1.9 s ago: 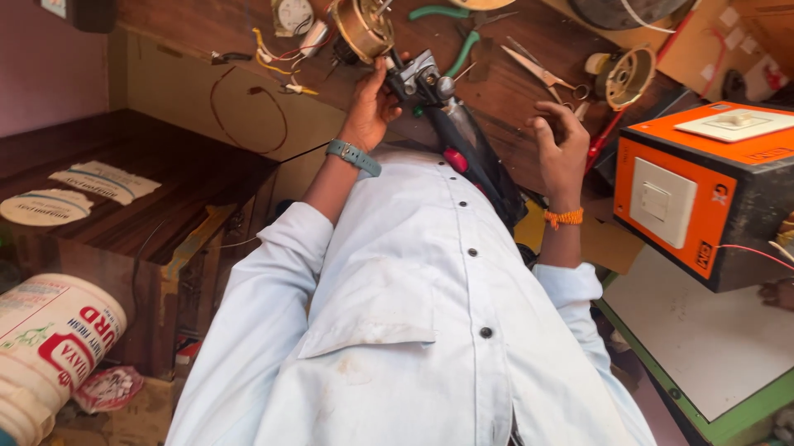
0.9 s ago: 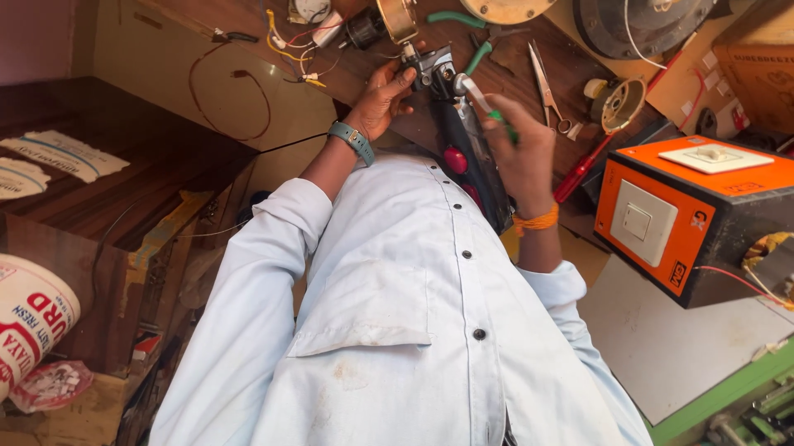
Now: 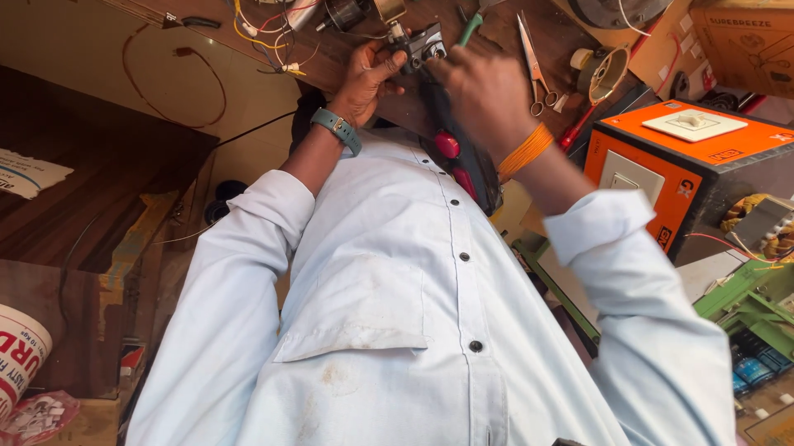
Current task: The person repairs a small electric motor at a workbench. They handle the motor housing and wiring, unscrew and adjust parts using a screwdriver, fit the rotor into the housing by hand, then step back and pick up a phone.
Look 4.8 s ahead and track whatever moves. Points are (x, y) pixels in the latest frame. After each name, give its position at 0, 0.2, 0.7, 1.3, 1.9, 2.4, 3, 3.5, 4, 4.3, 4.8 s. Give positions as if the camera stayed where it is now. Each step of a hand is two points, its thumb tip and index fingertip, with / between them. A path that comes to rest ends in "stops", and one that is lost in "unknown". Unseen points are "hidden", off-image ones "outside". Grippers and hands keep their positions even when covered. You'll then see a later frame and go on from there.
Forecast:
fan motor with black mounting arm and red knobs: (428, 68) (429, 69) (430, 64) (430, 69) (433, 73) (431, 72) (434, 74) (431, 74) (422, 55) (431, 48) (441, 61)
green-handled screwdriver: (469, 56) (466, 48) (438, 75) (460, 52) (457, 56) (449, 50) (461, 45) (456, 47) (443, 60) (434, 69) (442, 80)
left hand: (403, 56)/(407, 37) (403, 60)/(409, 38) (405, 60)/(408, 37) (404, 60)/(409, 37) (400, 63)/(406, 40) (405, 60)/(409, 36) (405, 61)/(409, 36) (403, 59)/(408, 36) (404, 52)/(406, 26) (415, 46)/(410, 27) (419, 51)/(415, 34)
right hand: (453, 84)/(431, 58) (458, 64)/(436, 58) (455, 94)/(437, 64) (456, 64)/(435, 53) (464, 65)/(452, 54) (460, 59)/(437, 51) (458, 61)/(445, 49) (454, 55)/(445, 47) (437, 90)/(433, 69) (445, 95)/(438, 59) (443, 94)/(444, 74)

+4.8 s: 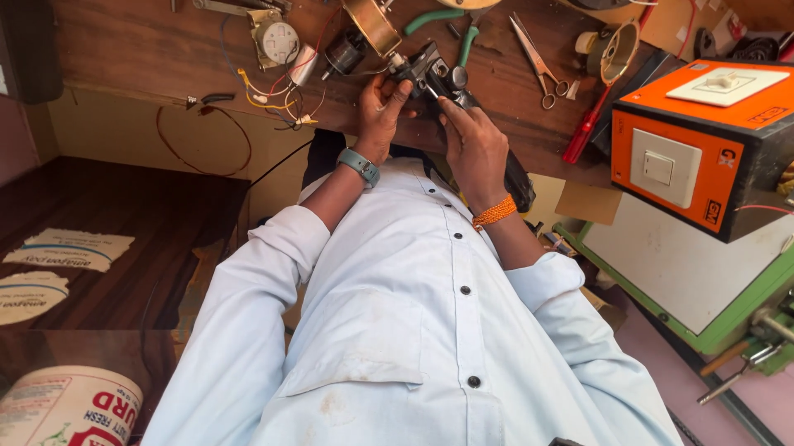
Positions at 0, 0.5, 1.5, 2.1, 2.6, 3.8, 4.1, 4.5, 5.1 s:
fan motor with black mounting arm and red knobs: (437, 82) (424, 69) (429, 69) (437, 76) stops
green-handled screwdriver: (439, 104) (437, 97) (434, 82) (433, 91) (424, 92) (476, 92) (440, 88) (431, 90) (430, 94)
left hand: (411, 79)/(406, 60) (404, 75)/(403, 59) (407, 71)/(402, 51) (409, 72)/(405, 61) (406, 62)/(408, 64) (394, 56)/(405, 50) (394, 63)/(403, 55) (397, 63)/(405, 60) (390, 58)/(405, 62)
right hand: (443, 118)/(440, 98) (430, 101)/(426, 83) (448, 99)/(439, 78) (441, 116)/(439, 89) (439, 127)/(430, 88) (466, 89)/(466, 64) (445, 106)/(442, 86) (440, 115)/(434, 90) (439, 115)/(437, 94)

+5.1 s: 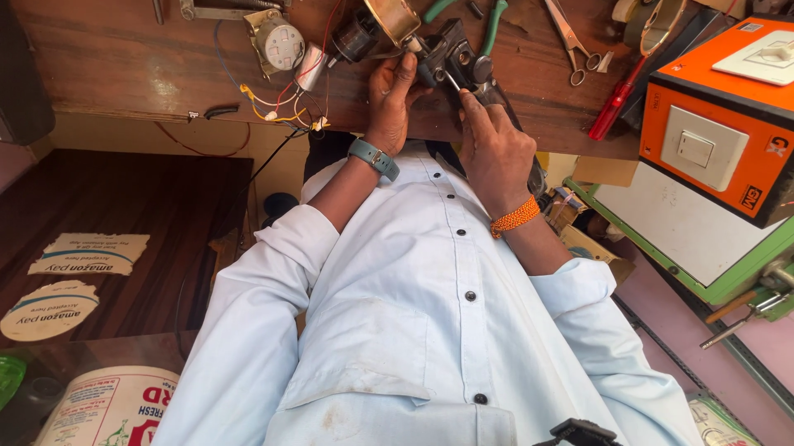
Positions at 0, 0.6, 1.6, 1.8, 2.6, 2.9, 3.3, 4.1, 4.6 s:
fan motor with black mounting arm and red knobs: (459, 67) (458, 65) (458, 66) (458, 69) (455, 63) (450, 62) (446, 78) (451, 76) (450, 69)
green-handled screwdriver: (458, 90) (454, 91) (492, 75) (510, 98) (449, 87) (457, 89) (465, 91) (484, 95) (454, 91)
left hand: (410, 50)/(425, 49) (397, 43)/(417, 46) (388, 42)/(418, 37) (387, 43)/(416, 38) (388, 44)/(416, 38) (389, 45)/(419, 38) (390, 49)/(420, 45) (384, 45)/(414, 37) (384, 45)/(414, 40)
right hand: (467, 114)/(465, 91) (461, 113)/(457, 86) (485, 69)/(490, 68) (508, 81)/(507, 83) (460, 109)/(454, 84) (457, 98)/(457, 79) (458, 70)/(458, 62) (479, 92)/(467, 80) (462, 98)/(453, 85)

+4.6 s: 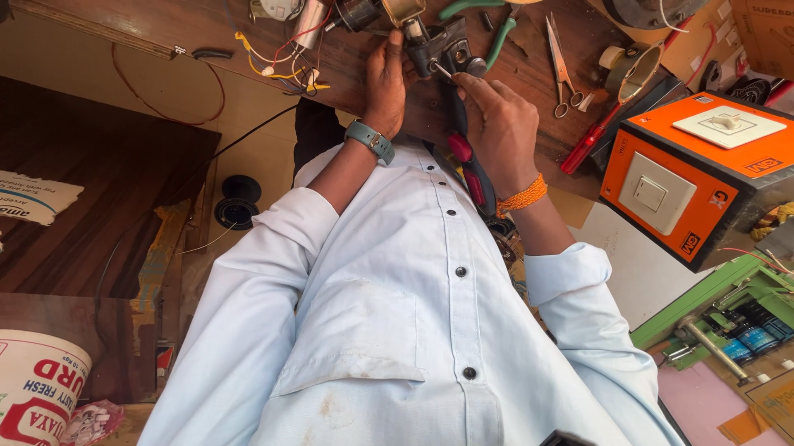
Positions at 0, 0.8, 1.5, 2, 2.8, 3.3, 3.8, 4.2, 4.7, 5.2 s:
green-handled screwdriver: (457, 82) (483, 83) (445, 76) (462, 50) (451, 83) (445, 79) (460, 79) (472, 79) (467, 90) hidden
right hand: (463, 90)/(456, 76) (480, 83)/(473, 69) (450, 99)/(448, 77) (454, 40)/(458, 35) (458, 102)/(455, 78) (451, 97)/(449, 74) unknown

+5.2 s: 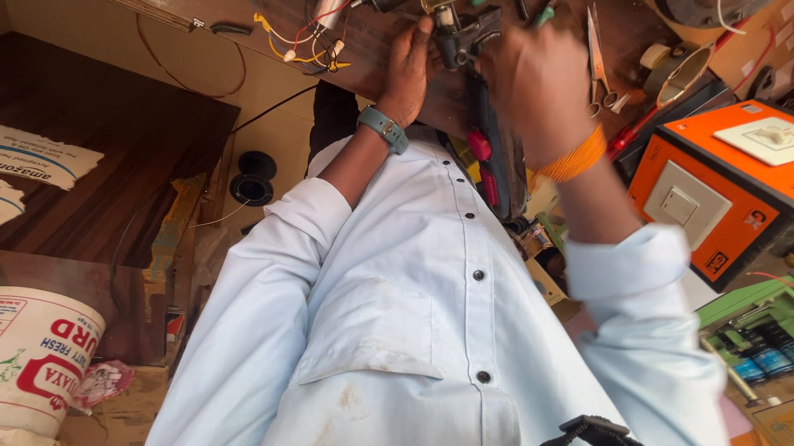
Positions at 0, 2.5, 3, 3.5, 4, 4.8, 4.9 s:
fan motor with black mounting arm and red knobs: (476, 62) (475, 74) (481, 65) (478, 55) (477, 52) (461, 51) (462, 47)
green-handled screwdriver: hidden (482, 48) (548, 62) (491, 89) (481, 81) (452, 69) (455, 66)
left hand: (427, 17)/(452, 24) (421, 19)/(438, 2) (420, 12)/(449, 11) (416, 11)/(442, 11) (415, 12)/(446, 13) (415, 22)/(449, 38) (419, 15)/(448, 41)
right hand: (484, 64)/(502, 52) (483, 52)/(476, 56) (537, 79)/(536, 51) (490, 84)/(483, 69) (487, 80)/(482, 92) (466, 85)/(476, 84) (468, 89)/(471, 68)

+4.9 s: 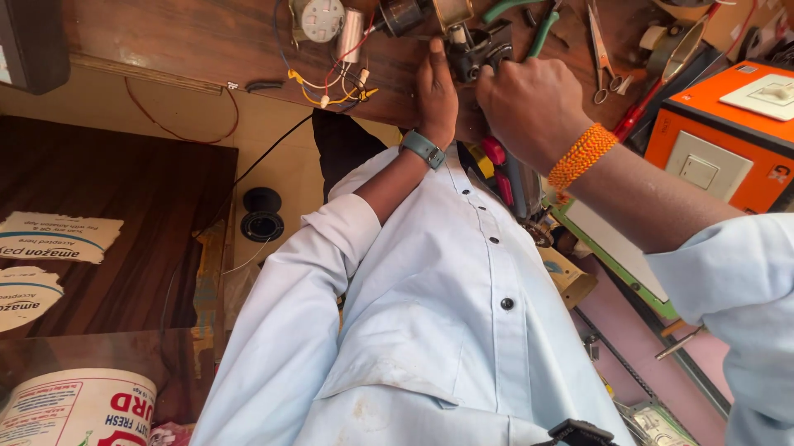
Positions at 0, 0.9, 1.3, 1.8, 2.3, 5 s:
fan motor with black mounting arm and red knobs: (479, 57) (483, 70) (486, 64) (494, 77) (486, 71) (507, 69)
green-handled screwdriver: (481, 77) (502, 48) (520, 71) (544, 103) (535, 116) (582, 57)
left hand: (435, 34)/(462, 53) (439, 40)/(468, 44) (441, 40)/(467, 38) (446, 35)/(463, 26) (452, 37)/(455, 36) outside
right hand: (498, 96)/(497, 76) (509, 72)/(509, 80) (521, 82)/(491, 44) (538, 100)/(526, 76) (537, 121)/(548, 96) (541, 91)/(565, 52)

